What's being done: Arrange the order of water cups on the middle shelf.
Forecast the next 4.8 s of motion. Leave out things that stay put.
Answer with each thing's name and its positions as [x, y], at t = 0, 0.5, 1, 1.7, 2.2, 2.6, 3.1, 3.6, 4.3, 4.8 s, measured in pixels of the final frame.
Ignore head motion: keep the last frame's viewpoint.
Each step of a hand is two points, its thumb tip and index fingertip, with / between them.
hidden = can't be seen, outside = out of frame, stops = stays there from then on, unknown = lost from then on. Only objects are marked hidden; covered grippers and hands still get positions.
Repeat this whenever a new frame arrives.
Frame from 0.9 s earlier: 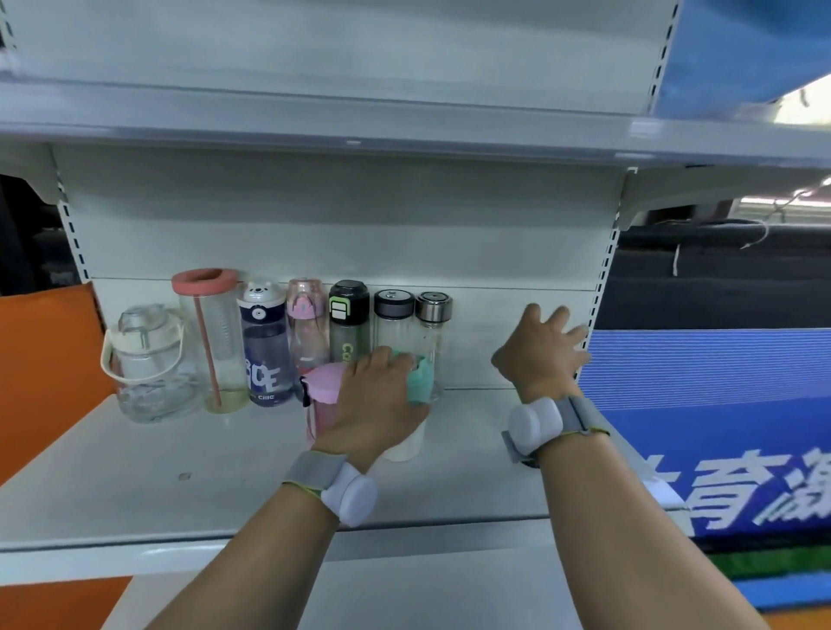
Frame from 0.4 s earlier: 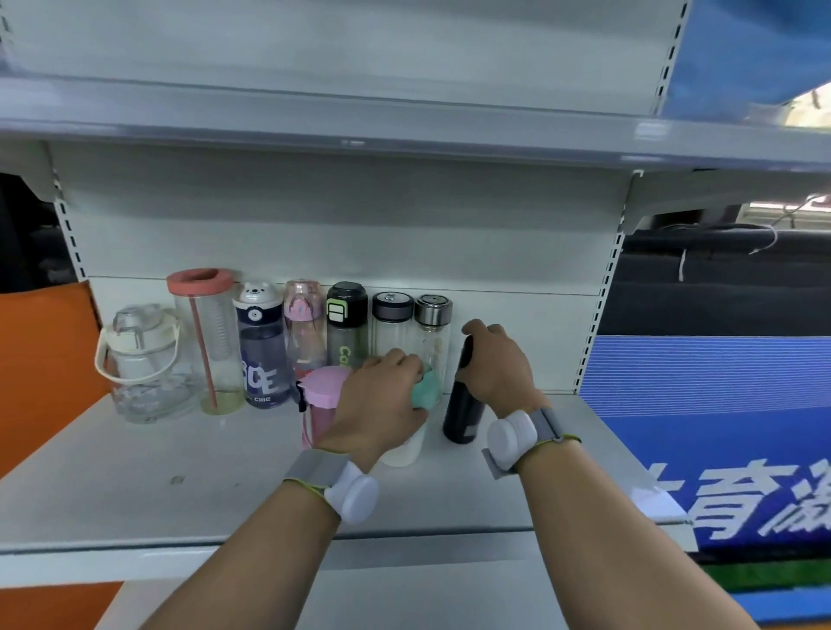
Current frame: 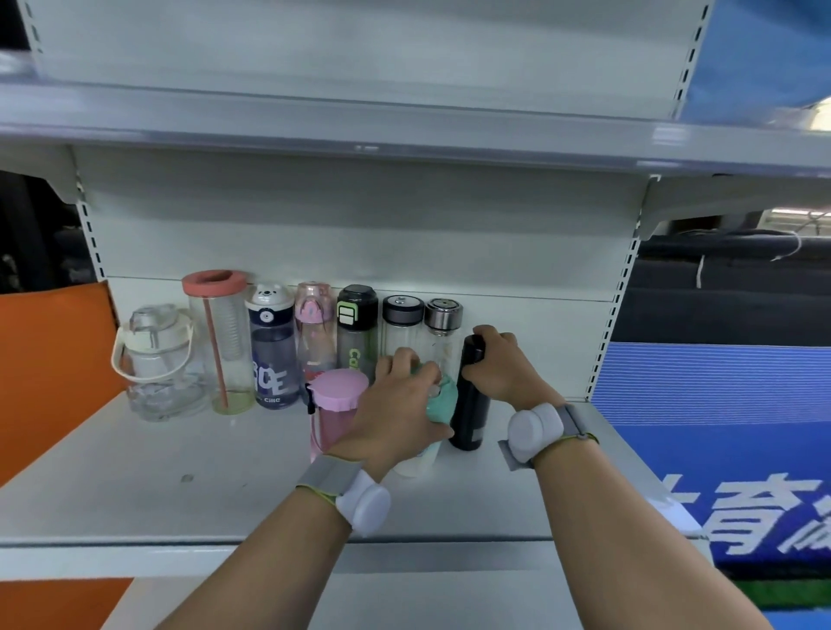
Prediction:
black thermos bottle: [473, 394] [474, 391] [475, 387] [473, 389] [478, 373] [474, 369] [472, 362] [470, 361] stops
mint green and white cup: [430, 420] [475, 457] [499, 456] [519, 425] [519, 395] [519, 383] [519, 378] [520, 375] [515, 368] [514, 369]
left hand: [451, 429]/[437, 382] [501, 454]/[484, 391] [481, 423]/[493, 390] [487, 416]/[454, 381] [493, 407]/[468, 392] [492, 407]/[465, 394] [489, 399]/[463, 387] [484, 394]/[456, 381] [475, 397]/[469, 402] [469, 397]/[464, 399]
right hand: [469, 370]/[475, 331] [474, 358]/[451, 344] [485, 407]/[476, 391] [512, 414]/[500, 367] [513, 391]/[518, 345] [511, 390]/[527, 340] [494, 401]/[528, 363] [504, 405]/[528, 370] [498, 395]/[525, 376] [498, 398]/[523, 377]

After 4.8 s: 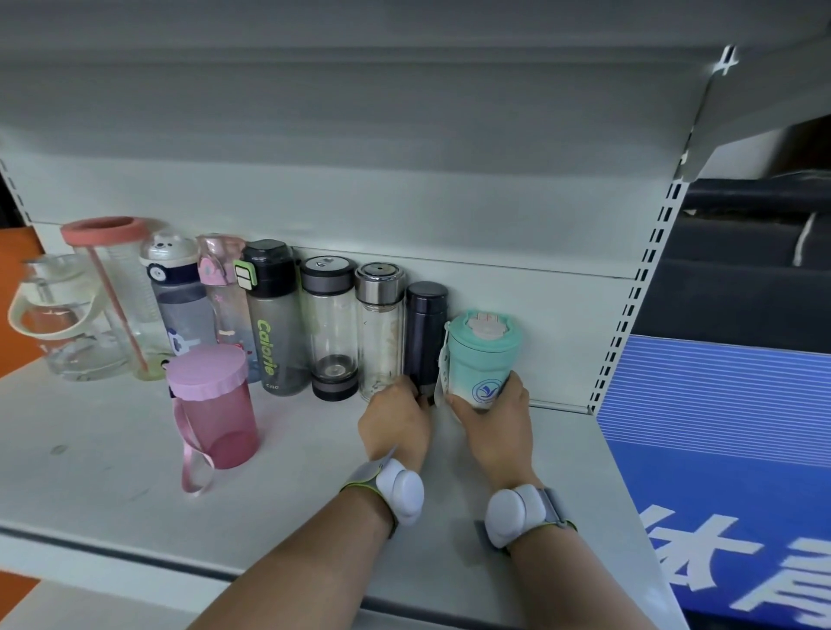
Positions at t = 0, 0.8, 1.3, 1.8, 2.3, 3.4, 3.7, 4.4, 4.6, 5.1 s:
pink lidded cup with strap: [217, 405] [217, 405] [217, 405] [264, 374] [355, 363] [541, 409] [555, 409] [550, 378] stops
left hand: [415, 393]/[411, 394] [419, 391]/[416, 394] [179, 332]/[126, 327] [209, 364]/[220, 349] [359, 391]/[359, 355] [553, 457]/[551, 427] [559, 449]/[550, 424] [489, 412]/[452, 393] stops
right hand: [450, 398]/[495, 374] [468, 366]/[535, 354] [245, 390]/[285, 323] [238, 385]/[284, 332] [335, 329]/[371, 319] [526, 442]/[527, 432] [528, 423]/[550, 416] [523, 410]/[562, 388] [524, 413]/[558, 397] [526, 414]/[567, 393]

